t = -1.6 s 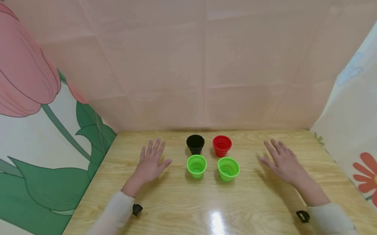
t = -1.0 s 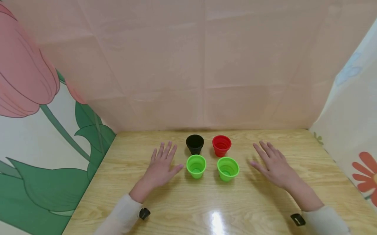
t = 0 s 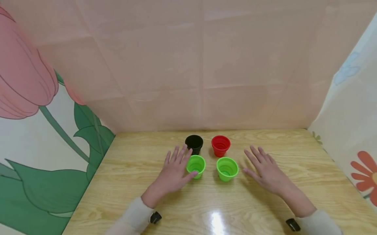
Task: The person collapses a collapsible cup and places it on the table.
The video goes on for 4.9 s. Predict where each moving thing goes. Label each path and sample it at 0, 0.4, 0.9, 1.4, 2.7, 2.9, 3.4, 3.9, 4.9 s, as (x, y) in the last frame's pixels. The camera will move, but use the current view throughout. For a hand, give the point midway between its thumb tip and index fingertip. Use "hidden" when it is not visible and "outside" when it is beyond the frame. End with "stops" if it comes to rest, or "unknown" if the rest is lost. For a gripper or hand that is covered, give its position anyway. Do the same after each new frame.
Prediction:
green collapsible cup: (227, 169) (227, 169) (227, 169) (227, 169) (228, 170) (228, 170) (224, 185) (221, 194) (220, 191)
left hand: (201, 161) (209, 164) (216, 167) (225, 169) (232, 167) (234, 166) (229, 177) (223, 184) (220, 185)
right hand: (251, 160) (248, 163) (244, 166) (241, 168) (238, 169) (240, 168) (237, 177) (232, 186) (230, 182)

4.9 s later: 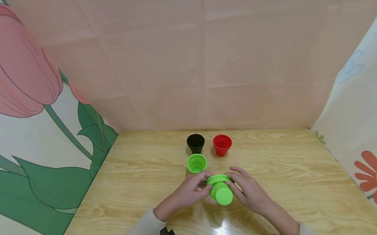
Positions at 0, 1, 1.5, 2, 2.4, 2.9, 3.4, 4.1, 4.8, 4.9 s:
green collapsible cup: (220, 189) (218, 184) (215, 182) (217, 188) (216, 185) (217, 188) (213, 180) (216, 185) (220, 186) (220, 186)
left hand: (221, 184) (218, 181) (217, 177) (218, 180) (216, 177) (216, 179) (213, 174) (218, 176) (222, 176) (222, 175)

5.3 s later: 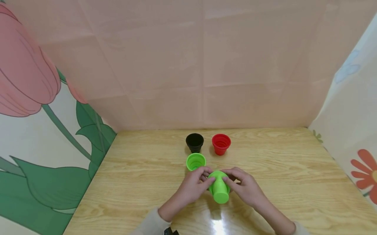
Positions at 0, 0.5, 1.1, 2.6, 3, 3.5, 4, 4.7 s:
green collapsible cup: (220, 187) (219, 188) (219, 186) (219, 195) (219, 198) (220, 193) (220, 191) (219, 185)
left hand: (222, 176) (221, 180) (221, 177) (223, 188) (223, 193) (223, 186) (223, 185) (221, 178)
right hand: (228, 176) (228, 179) (229, 176) (228, 185) (227, 191) (227, 186) (227, 182) (232, 180)

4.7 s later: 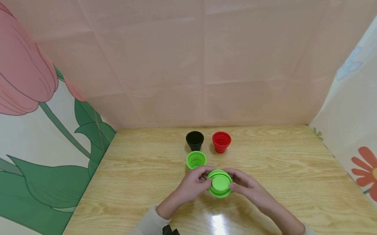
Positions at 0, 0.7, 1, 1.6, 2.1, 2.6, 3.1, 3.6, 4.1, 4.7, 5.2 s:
green collapsible cup: (220, 183) (222, 182) (222, 180) (221, 178) (220, 177) (220, 186) (216, 173) (218, 178) (218, 181) (221, 185) (221, 188)
left hand: (222, 177) (224, 174) (224, 174) (222, 172) (224, 174) (224, 178) (215, 168) (218, 170) (219, 172) (224, 177) (225, 180)

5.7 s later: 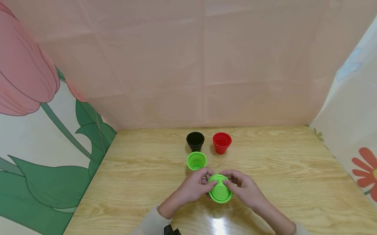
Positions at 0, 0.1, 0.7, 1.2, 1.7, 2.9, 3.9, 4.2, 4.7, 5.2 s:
green collapsible cup: (220, 189) (220, 189) (221, 186) (222, 187) (220, 177) (227, 182) (228, 182) (230, 181) (233, 179) (235, 176)
left hand: (225, 182) (224, 182) (224, 178) (223, 179) (220, 174) (228, 190) (226, 176) (229, 176) (232, 174) (235, 172)
right hand: (228, 178) (228, 178) (230, 176) (233, 176) (238, 174) (237, 174) (239, 174) (241, 172) (244, 171) (247, 170)

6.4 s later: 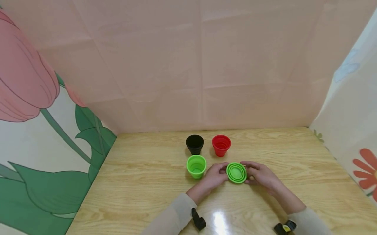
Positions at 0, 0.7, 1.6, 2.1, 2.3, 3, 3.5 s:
green collapsible cup: (196, 166) (196, 166) (196, 166) (196, 166) (196, 166) (196, 167) (198, 174)
left hand: (236, 170) (234, 173) (202, 163) stops
right hand: (251, 167) (253, 161) (230, 160) (218, 165) (215, 165) (207, 169) (208, 167)

